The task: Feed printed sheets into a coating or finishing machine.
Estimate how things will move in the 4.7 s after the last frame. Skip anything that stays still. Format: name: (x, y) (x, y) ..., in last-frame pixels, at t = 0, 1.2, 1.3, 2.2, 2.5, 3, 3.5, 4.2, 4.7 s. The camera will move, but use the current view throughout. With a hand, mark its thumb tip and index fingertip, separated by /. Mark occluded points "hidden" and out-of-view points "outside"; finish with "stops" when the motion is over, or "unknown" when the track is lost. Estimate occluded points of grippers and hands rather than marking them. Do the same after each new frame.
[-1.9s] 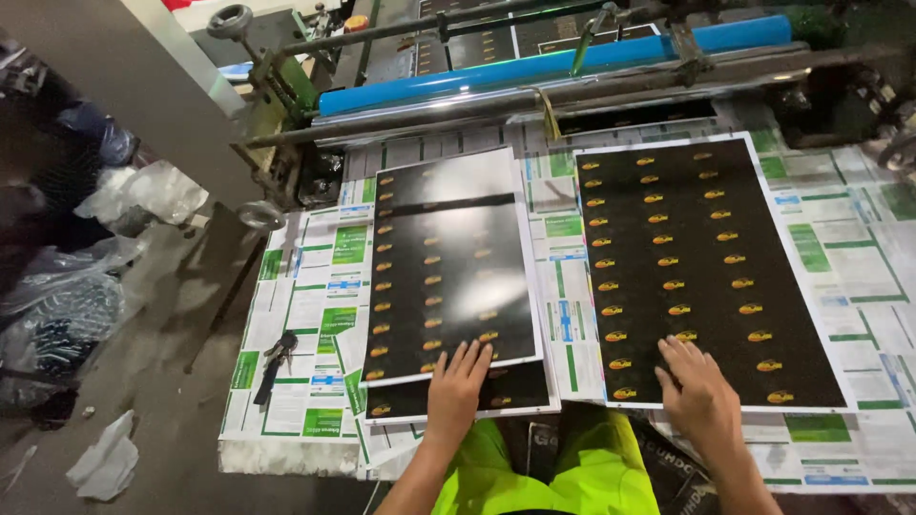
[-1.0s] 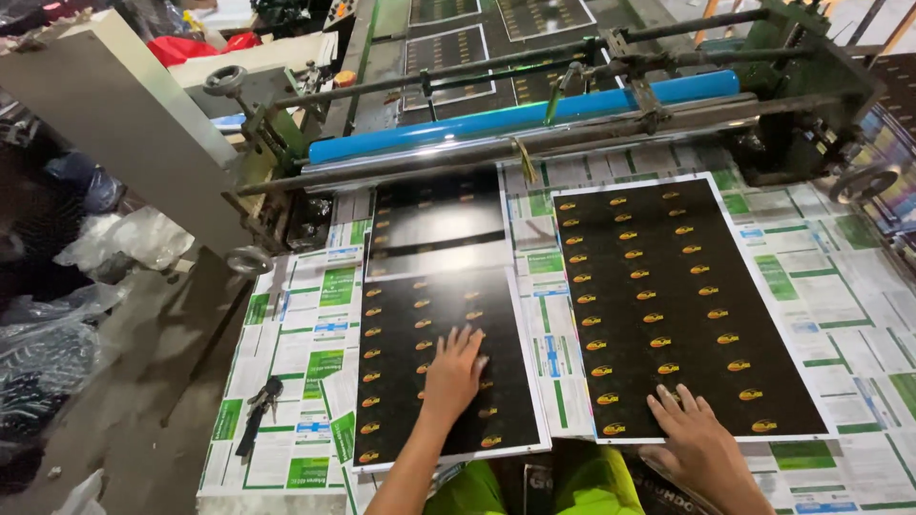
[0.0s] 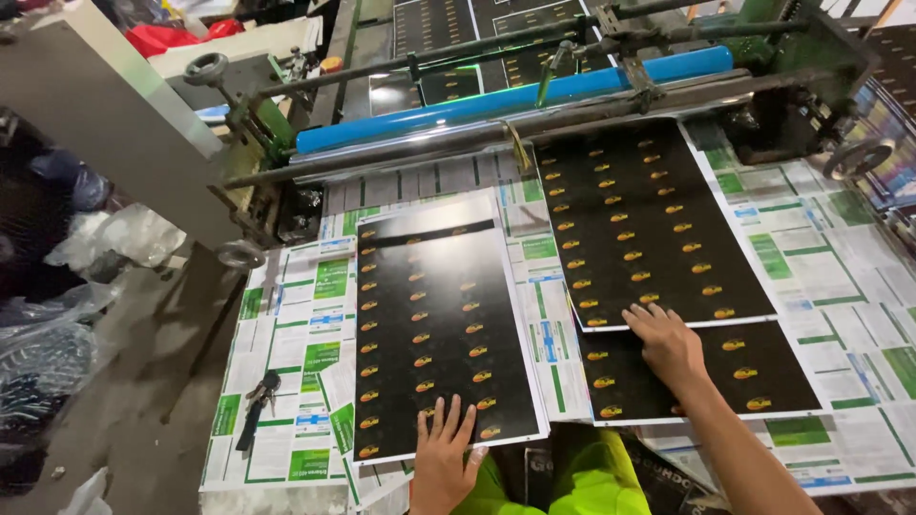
stack of black printed sheets: (438, 323) (438, 323) (438, 323) (438, 323) (438, 323) (437, 324) (454, 303) (472, 281) (469, 275)
black sheet with yellow logos: (438, 323) (430, 311) (430, 313) (449, 232) (439, 206) (439, 206) hidden hidden hidden
black sheet with yellow logos: (640, 219) (606, 147) (606, 147) hidden hidden hidden hidden hidden hidden
left hand: (482, 450)/(472, 409) (453, 408)/(454, 378) (460, 419)/(468, 379) (481, 316)/(491, 293) (442, 322)/(430, 302) (377, 391)/(365, 398) (402, 367)/(395, 371) (407, 351)/(378, 340) (613, 438)/(590, 387)
right hand: (648, 339)/(627, 311) (634, 320)/(630, 301) (632, 318)/(627, 302) (636, 316)/(626, 302) (629, 328)/(624, 312) (522, 374)/(557, 361) (534, 358)/(560, 356) (573, 361)/(587, 326) (786, 377)/(817, 382)

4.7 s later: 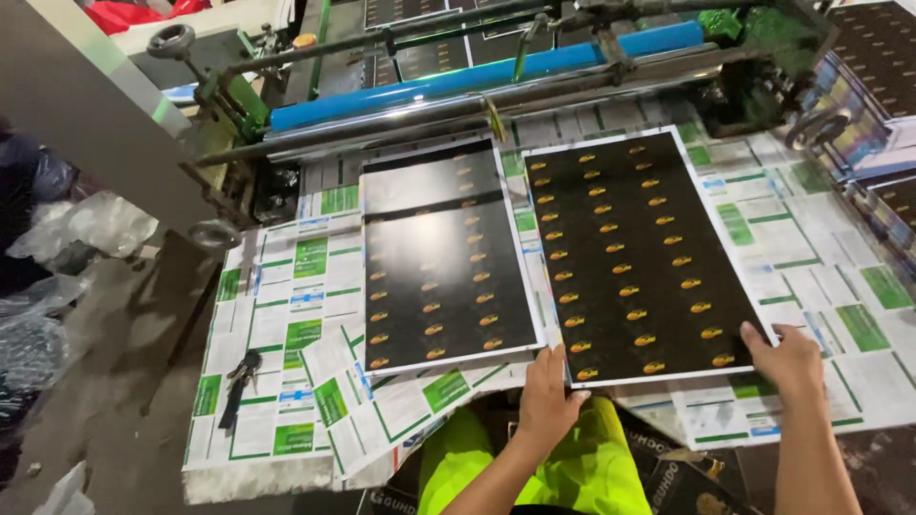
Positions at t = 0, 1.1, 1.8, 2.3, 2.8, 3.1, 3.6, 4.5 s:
stack of black printed sheets: (630, 255) (620, 215) stops
black sheet with yellow logos: hidden hidden (620, 215) (620, 211) (600, 188) (594, 161) (497, 6) (497, 6)
black sheet with yellow logos: hidden hidden (438, 243) (438, 243) (438, 243) (438, 243) (438, 243) (425, 197)
left hand: (584, 394)/(560, 347) (498, 352)/(486, 320) (456, 360)/(456, 339) (458, 357)/(455, 338) (460, 358)/(455, 334) (462, 358)/(457, 335) (463, 353)/(456, 330) (436, 294)/(446, 271)
right hand: (746, 329)/(776, 332) (728, 283)/(751, 303) (635, 345)/(650, 301) (665, 314)/(658, 321) (638, 317)/(626, 289) (632, 266)/(617, 252) (633, 251)/(626, 233) (634, 250)/(628, 236)

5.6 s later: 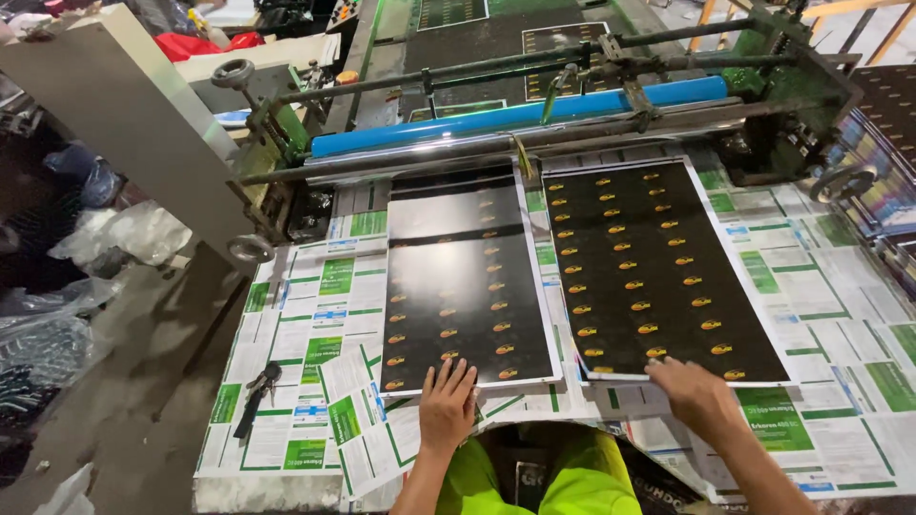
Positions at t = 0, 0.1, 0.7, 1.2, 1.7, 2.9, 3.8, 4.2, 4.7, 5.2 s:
black sheet with yellow logos: (648, 267) (655, 264) (646, 245) (635, 217) (625, 189) hidden hidden hidden hidden hidden
black sheet with yellow logos: (464, 276) (464, 276) (464, 276) (464, 276) (476, 250) (456, 229) (451, 178) hidden hidden hidden
black sheet with yellow logos: hidden hidden (710, 340) (710, 340) (710, 340) (710, 340) (645, 266) (644, 256) (640, 202) (623, 158)
left hand: (474, 389)/(473, 369) (475, 389)/(473, 369) (476, 387)/(473, 364) (475, 387)/(475, 363) (463, 381)/(472, 361) (454, 325)/(461, 293) (474, 386)/(476, 368) (474, 389)/(477, 368) (472, 392)/(478, 368) (473, 383)/(476, 370)
right hand: (666, 378)/(653, 370) (677, 364)/(664, 351) (659, 371)/(638, 344) (646, 321)/(624, 299) (643, 312)/(636, 287) (654, 326)/(637, 307) (669, 383)/(652, 371) (672, 384)/(656, 365) (657, 327)/(644, 309) (652, 306)/(643, 281)

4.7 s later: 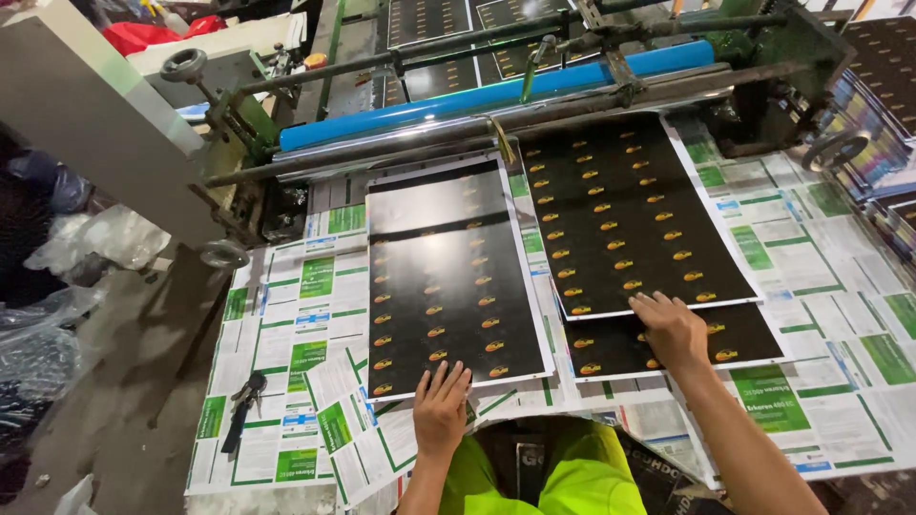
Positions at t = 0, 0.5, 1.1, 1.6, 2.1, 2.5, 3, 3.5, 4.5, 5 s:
black sheet with yellow logos: (624, 212) (601, 166) (601, 166) hidden hidden hidden hidden hidden hidden hidden
black sheet with yellow logos: (449, 275) (449, 275) (441, 257) (433, 227) (422, 180) (422, 180) hidden hidden hidden hidden
black sheet with yellow logos: (644, 343) (644, 343) (644, 343) (644, 343) (644, 343) (638, 286) (632, 282) (622, 227) (611, 160) (611, 160)
black sheet with yellow logos: hidden hidden hidden (423, 324) (423, 324) (423, 324) (423, 324) (423, 324) (423, 324) (443, 283)
left hand: (463, 395)/(467, 371) (462, 386)/(466, 372) (451, 371)/(456, 352) (437, 319)/(447, 289) (480, 393)/(470, 363) (467, 393)/(467, 371) (467, 388)/(467, 369) (467, 387)/(468, 367) (467, 386)/(468, 368) (444, 361)/(449, 343)
right hand: (649, 316)/(634, 298) (643, 295)/(633, 269) (644, 290)/(637, 271) (641, 295)/(629, 279) (631, 396)/(642, 347) (660, 375)/(650, 361) (662, 397)/(643, 367) (654, 355)/(641, 326) (641, 307)/(629, 274) (619, 315)/(627, 298)

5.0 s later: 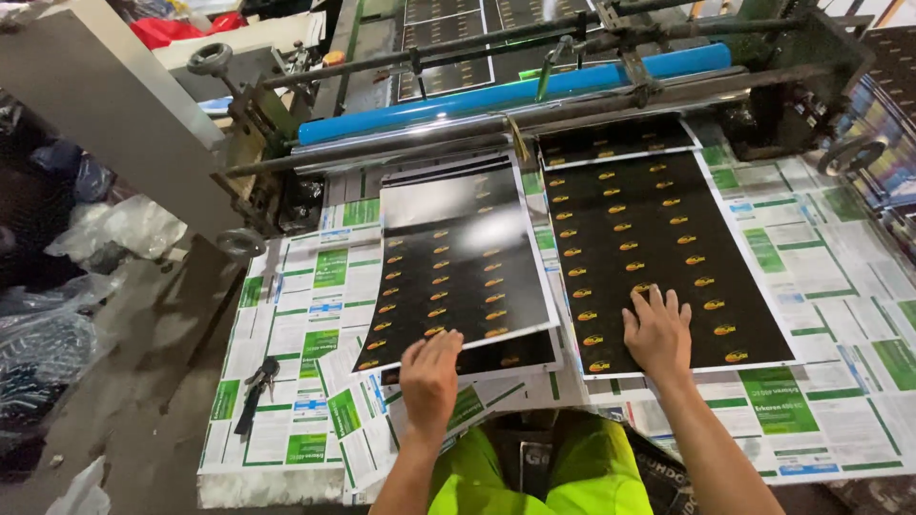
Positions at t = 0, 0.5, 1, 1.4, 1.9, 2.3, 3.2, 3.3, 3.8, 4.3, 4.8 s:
black sheet with yellow logos: (457, 262) (454, 234) (453, 223) (434, 182) (434, 182) hidden hidden hidden hidden hidden hidden
black sheet with yellow logos: (648, 257) (648, 257) (648, 257) (648, 257) (648, 257) (649, 243) (630, 203) (628, 193) (616, 151) (616, 151) hidden
black sheet with yellow logos: hidden (460, 266) (460, 266) (460, 266) (460, 266) (460, 266) (460, 266) (460, 266) (460, 266) (457, 276) (452, 246)
left hand: (454, 352)/(459, 335) (453, 351)/(463, 330) (457, 318)/(464, 288) (490, 383)/(479, 350) (479, 380)/(473, 358) (478, 377)/(474, 357) (482, 377)/(478, 354) (482, 378)/(478, 356) (480, 378)/(479, 356) (462, 375)/(475, 359) (462, 356)/(469, 336)
right hand: (629, 312)/(637, 295) (630, 310)/(638, 292) (629, 313)/(636, 297) (642, 377)/(650, 343) (657, 379)/(647, 349) (696, 340)/(674, 320) (649, 322)/(628, 290) (643, 301)/(624, 275) (646, 300)/(635, 278) stops

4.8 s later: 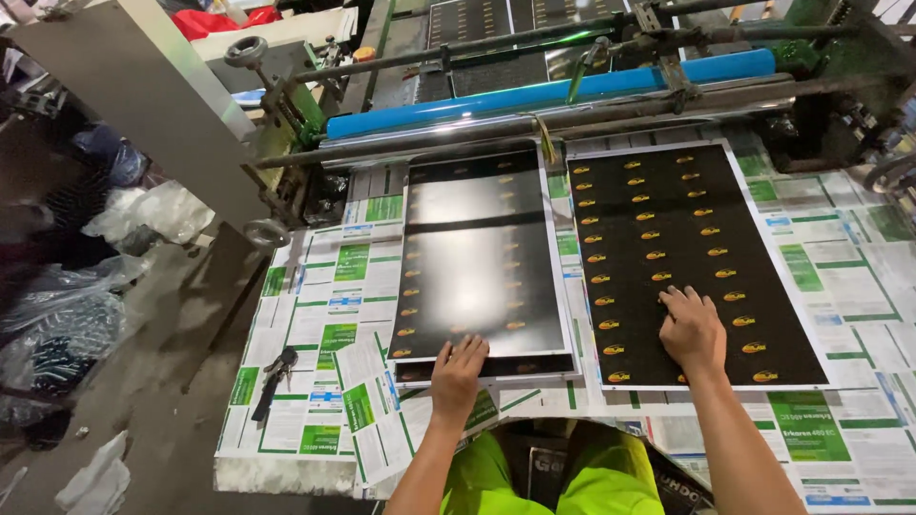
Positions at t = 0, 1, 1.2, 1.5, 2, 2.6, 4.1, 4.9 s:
black sheet with yellow logos: (475, 250) (477, 175) (477, 175) (477, 175) (477, 175) (477, 175) hidden hidden
black sheet with yellow logos: (676, 260) (676, 260) (676, 260) (676, 260) (676, 260) (676, 260) (672, 263) (655, 210)
left hand: (477, 360)/(486, 341) (490, 307)/(492, 288) (492, 307)/(491, 293) (492, 308)/(492, 295) (492, 308)/(491, 295) (492, 310)/(490, 294) (484, 383)/(483, 360) (483, 385)/(487, 360)
right hand: (672, 310)/(664, 294) (672, 312)/(658, 294) (671, 313)/(658, 296) (671, 314)/(658, 295) (669, 310)/(657, 294) (670, 311)/(657, 294) (689, 387)/(667, 365) (666, 313)/(646, 284)

